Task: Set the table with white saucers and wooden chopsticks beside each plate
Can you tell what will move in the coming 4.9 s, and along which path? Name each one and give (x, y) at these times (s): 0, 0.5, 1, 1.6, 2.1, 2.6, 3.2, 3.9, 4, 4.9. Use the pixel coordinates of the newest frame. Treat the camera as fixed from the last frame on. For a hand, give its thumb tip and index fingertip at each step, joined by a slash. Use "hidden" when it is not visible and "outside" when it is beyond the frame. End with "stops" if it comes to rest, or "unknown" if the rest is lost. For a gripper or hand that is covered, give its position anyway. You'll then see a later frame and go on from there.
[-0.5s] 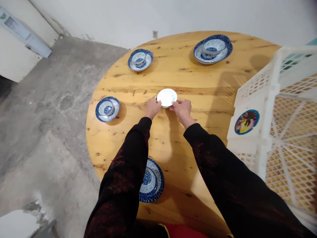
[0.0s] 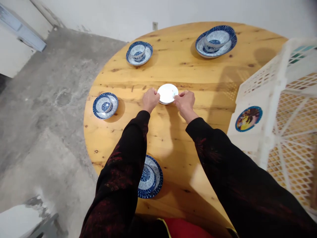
small white saucer: (167, 93) (174, 108) (184, 199) (176, 197) (176, 192) (174, 191) (174, 192) (178, 192) stops
left hand: (156, 95)/(158, 96) (155, 110)/(154, 111) (168, 200)/(166, 204) (165, 200)/(164, 203) (166, 199)/(166, 201) (165, 196)/(166, 199) (164, 197)/(165, 199) (145, 213)/(145, 217) (142, 211)/(141, 216) (64, 203)/(69, 203)

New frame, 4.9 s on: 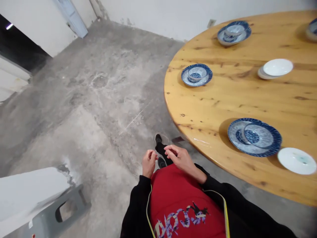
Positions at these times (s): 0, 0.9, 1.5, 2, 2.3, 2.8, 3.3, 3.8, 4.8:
small white saucer: (277, 67) (277, 67) (277, 67) (277, 67) (277, 67) (277, 67) (285, 62) (298, 53) (210, 93)
left hand: (155, 151)/(155, 154) (153, 90)/(152, 95) (157, 65)/(156, 70) (193, 44)/(188, 50) (219, 39)/(215, 43) (264, 43)/(260, 46) (284, 52)/(282, 53) (295, 45)/(298, 44) (218, 87)/(217, 85)
right hand: (167, 151)/(164, 152) (158, 89)/(155, 91) (159, 73)/(157, 74) (213, 67)/(209, 74) (240, 70)/(236, 72) (269, 72)/(266, 74) (281, 69)/(277, 70) (292, 65)/(292, 64) (206, 96)/(204, 97)

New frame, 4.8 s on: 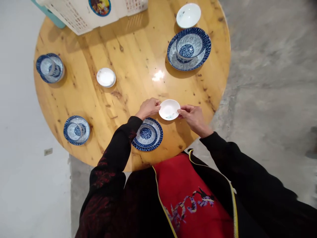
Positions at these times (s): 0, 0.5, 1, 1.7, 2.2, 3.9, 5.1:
small white saucer: (169, 110) (169, 114) (169, 113) (170, 116) stops
small white saucer: (105, 77) (105, 77) (105, 77) (105, 77) (105, 77) (124, 143) (99, 163)
left hand: (157, 108)/(158, 110) (158, 111)/(158, 114) (157, 111)/(158, 114) (158, 112)/(157, 115) (103, 90)/(103, 90) (121, 145)/(124, 143) (99, 162)/(101, 157)
right hand: (177, 110)/(177, 112) (178, 116)/(177, 117) (178, 116)/(176, 117) (177, 116)/(175, 118) (168, 99)/(167, 100) (133, 139)/(138, 135) (111, 161)/(112, 160)

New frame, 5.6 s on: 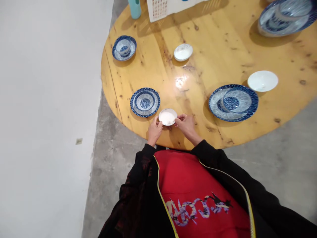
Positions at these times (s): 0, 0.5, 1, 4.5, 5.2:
small white saucer: (183, 52) (183, 52) (183, 52) (178, 50) (111, 94)
left hand: (161, 122)/(161, 117) (161, 120)/(160, 114) (161, 119)/(159, 114) (170, 55)/(170, 60) (110, 97)/(111, 100)
right hand: (176, 121)/(176, 119) (174, 119)/(175, 117) (174, 118)/(174, 117) (187, 60)/(186, 58) (122, 98)/(124, 98)

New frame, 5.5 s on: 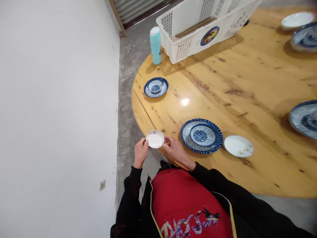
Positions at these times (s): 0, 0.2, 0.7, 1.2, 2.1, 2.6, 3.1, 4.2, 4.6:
small white saucer: (155, 139) (157, 135) (157, 114) (157, 104) (157, 103) (157, 102) (158, 103) (157, 102) (158, 100)
left hand: (147, 141)/(149, 144) (149, 138)/(150, 142) (152, 116)/(152, 119) (152, 105)/(155, 106) (153, 105)/(155, 105) (153, 105)/(156, 105) (153, 105)/(156, 105) (153, 105)/(156, 105) (148, 103)/(150, 102)
right hand: (163, 144)/(162, 141) (164, 143)/(162, 138) (162, 123)/(164, 120) (160, 113)/(162, 111) (160, 112)/(162, 109) (160, 112)/(162, 109) (160, 112)/(163, 109) (160, 112)/(162, 108) (161, 113)/(165, 109)

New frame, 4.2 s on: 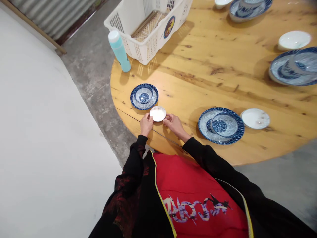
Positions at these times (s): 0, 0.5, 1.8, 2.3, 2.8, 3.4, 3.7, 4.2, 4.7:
left hand: (151, 117)/(153, 115) (146, 118)/(146, 116) unknown
right hand: (165, 121)/(162, 116) (168, 123)/(167, 116) (180, 149)/(176, 146) (241, 172)/(227, 167) outside outside outside outside outside

